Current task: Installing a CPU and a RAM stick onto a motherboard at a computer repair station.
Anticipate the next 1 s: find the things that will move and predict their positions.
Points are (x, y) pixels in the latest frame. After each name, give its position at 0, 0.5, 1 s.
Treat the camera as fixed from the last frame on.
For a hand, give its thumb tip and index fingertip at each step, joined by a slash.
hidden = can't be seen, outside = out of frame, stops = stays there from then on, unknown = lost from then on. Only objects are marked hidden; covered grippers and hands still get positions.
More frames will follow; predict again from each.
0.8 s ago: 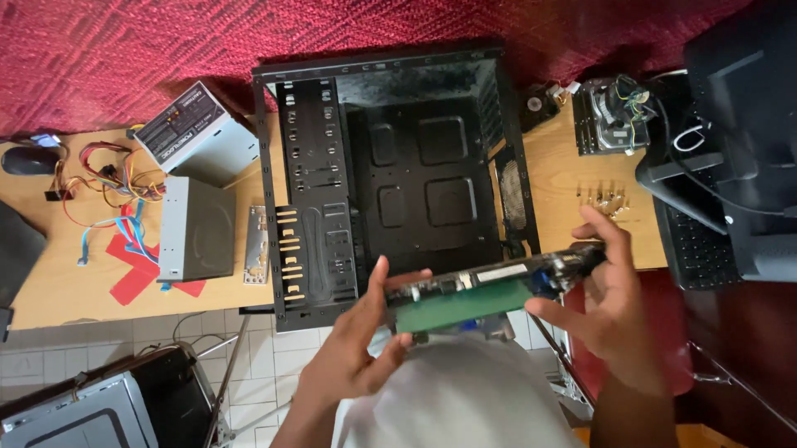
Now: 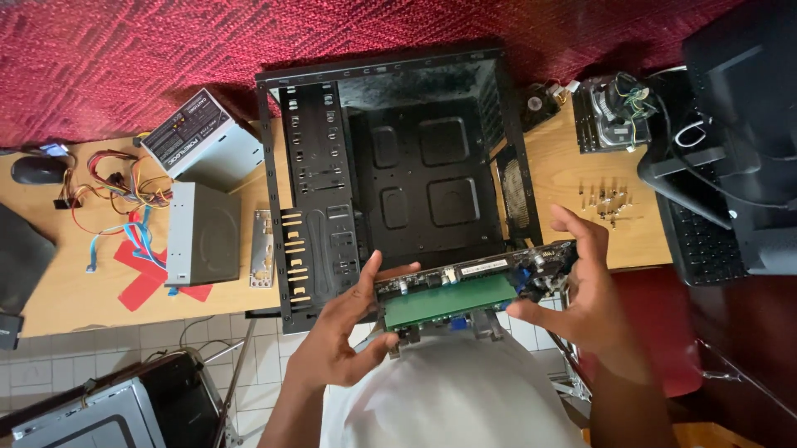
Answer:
motherboard with green RAM stick: (468, 302) (464, 297) (447, 284)
left hand: (396, 329)/(373, 253) (397, 311)/(374, 236) (386, 265)/(376, 211)
right hand: (513, 306)/(554, 210) (504, 288)/(546, 215) (482, 257)/(517, 202)

